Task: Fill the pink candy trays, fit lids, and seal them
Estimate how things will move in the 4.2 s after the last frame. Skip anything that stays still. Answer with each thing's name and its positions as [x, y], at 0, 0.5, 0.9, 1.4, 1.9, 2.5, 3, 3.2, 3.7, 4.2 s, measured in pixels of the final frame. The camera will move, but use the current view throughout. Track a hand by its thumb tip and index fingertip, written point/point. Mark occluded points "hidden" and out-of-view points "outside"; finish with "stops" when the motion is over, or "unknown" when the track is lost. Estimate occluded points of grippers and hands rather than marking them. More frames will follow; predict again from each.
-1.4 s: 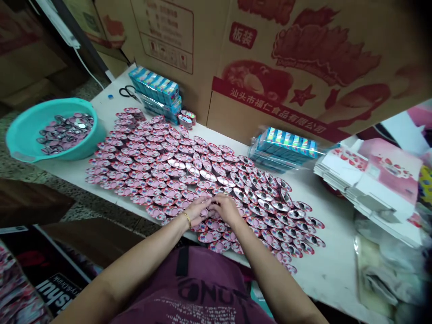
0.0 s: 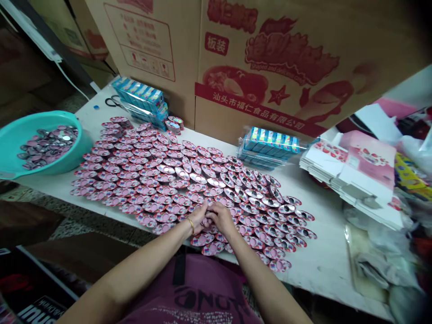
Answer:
handful of small pink foil lids: [207, 219] [217, 215] [203, 208] hidden hidden [224, 222] [237, 248] [243, 249] [253, 240] [252, 244]
left hand: [210, 200]/[213, 211] [223, 203]/[219, 206] [207, 198]/[207, 198] [214, 200]/[217, 196] [227, 204]/[231, 195] [228, 206]/[229, 219] [250, 232]/[251, 242] [256, 235]/[256, 242] [261, 228]/[265, 235] [255, 221]/[257, 234]
right hand: [208, 212]/[205, 211] [217, 210]/[220, 210] [232, 193]/[235, 194] [234, 194]/[238, 189] [233, 193]/[237, 187] [225, 226]/[224, 215] [286, 255]/[279, 256] [294, 248]/[295, 251] [290, 244]/[293, 241] [254, 245]/[252, 240]

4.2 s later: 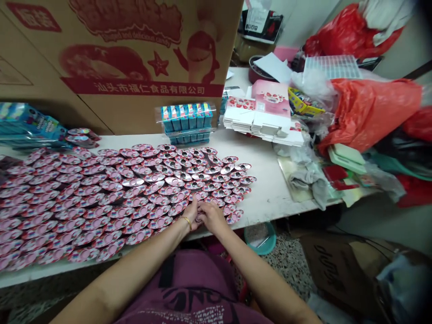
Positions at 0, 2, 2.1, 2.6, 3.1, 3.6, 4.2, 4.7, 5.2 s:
handful of small pink foil lids: hidden hidden hidden outside outside [114, 230] [179, 212] [206, 199] [202, 201]
left hand: [196, 195]/[203, 205] outside outside outside outside [116, 214]/[122, 213] [183, 202]/[186, 200] [216, 198]/[217, 196] [209, 190]/[210, 191]

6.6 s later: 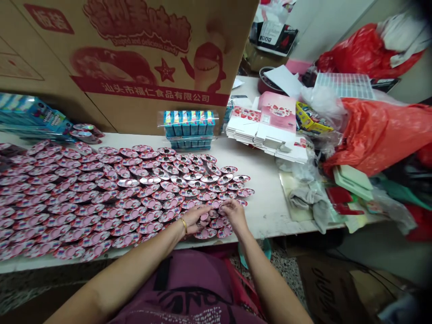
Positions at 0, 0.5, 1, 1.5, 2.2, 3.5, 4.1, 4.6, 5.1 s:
handful of small pink foil lids: [205, 217] [193, 212] [189, 210] [181, 205] [171, 212] [160, 202] [161, 206] [152, 202] [150, 203]
left hand: [211, 207]/[211, 210] [200, 197]/[200, 201] [195, 198]/[193, 200] [184, 199]/[186, 194] [176, 201]/[178, 199] [161, 191]/[167, 192] [161, 190]/[164, 195] [155, 191]/[159, 188] [153, 192]/[158, 186]
right hand: [222, 205]/[223, 204] [229, 194]/[231, 187] [212, 194]/[211, 194] [217, 187]/[219, 181] [189, 194]/[188, 192] [198, 183]/[201, 177] [164, 195]/[161, 194] [178, 179]/[179, 178] [175, 180]/[177, 175]

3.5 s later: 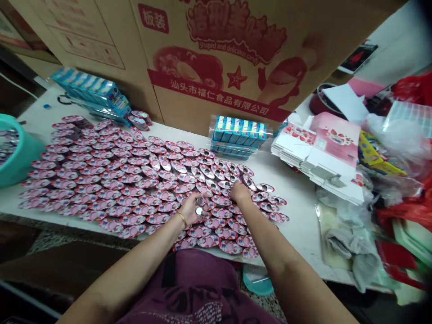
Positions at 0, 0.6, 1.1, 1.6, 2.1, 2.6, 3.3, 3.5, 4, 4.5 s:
handful of small pink foil lids: [199, 206] [199, 210] [190, 202] [190, 204] [186, 210] [171, 203] [182, 201] [175, 200] [177, 191] hidden
left hand: [202, 195]/[207, 197] [201, 193]/[202, 199] [195, 192]/[198, 190] [195, 194]/[198, 188] [190, 196]/[193, 194] [176, 191]/[178, 187] [177, 182]/[187, 184] [171, 181]/[180, 184] [166, 176]/[180, 177] [183, 176]/[190, 174]
right hand: [232, 194]/[235, 187] [203, 199]/[199, 197] [215, 185]/[215, 183] [211, 185]/[213, 180] [192, 199]/[192, 195] [198, 174]/[200, 169] [194, 183]/[192, 185] [206, 172]/[207, 168] [189, 180]/[188, 179] [205, 179]/[202, 179]

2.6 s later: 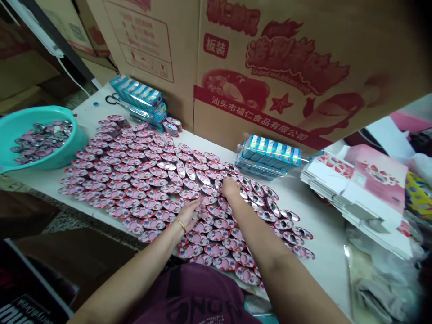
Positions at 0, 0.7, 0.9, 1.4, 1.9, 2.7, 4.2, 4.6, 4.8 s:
handful of small pink foil lids: [195, 215] [205, 215] [199, 212] [203, 204] hidden hidden hidden hidden hidden
left hand: [201, 203]/[203, 199] [205, 194]/[211, 197] [199, 192]/[205, 196] [195, 186]/[206, 189] [214, 190]/[217, 188] [238, 198]/[238, 191] outside outside outside
right hand: [222, 188]/[224, 183] [219, 198]/[216, 199] [230, 187]/[232, 183] [216, 194]/[214, 192] [232, 196]/[228, 195] [242, 189]/[246, 186] unknown

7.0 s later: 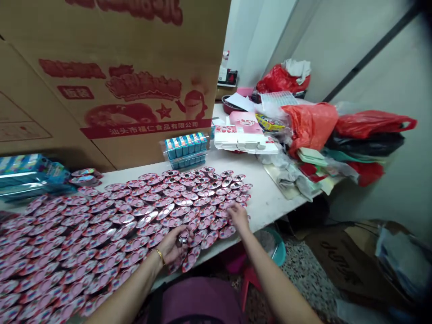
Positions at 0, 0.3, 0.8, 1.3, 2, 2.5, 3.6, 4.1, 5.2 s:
handful of small pink foil lids: [182, 241] [205, 223] [215, 203] [217, 201] [219, 195] [211, 198] [208, 201] [204, 197] [197, 204]
left hand: [187, 228]/[190, 229] [209, 213]/[209, 211] [221, 193]/[218, 197] [223, 194]/[223, 192] [224, 190]/[221, 194] [216, 189]/[216, 192] [211, 194]/[211, 193] [205, 193]/[207, 188] [195, 197]/[196, 196]
right hand: [227, 208]/[225, 207] [240, 183]/[240, 182] [233, 183]/[233, 181] [242, 174]/[242, 176] [226, 185]/[223, 186] [229, 172]/[229, 172] [228, 178]/[227, 177] [224, 179]/[224, 175] [216, 183]/[215, 183]

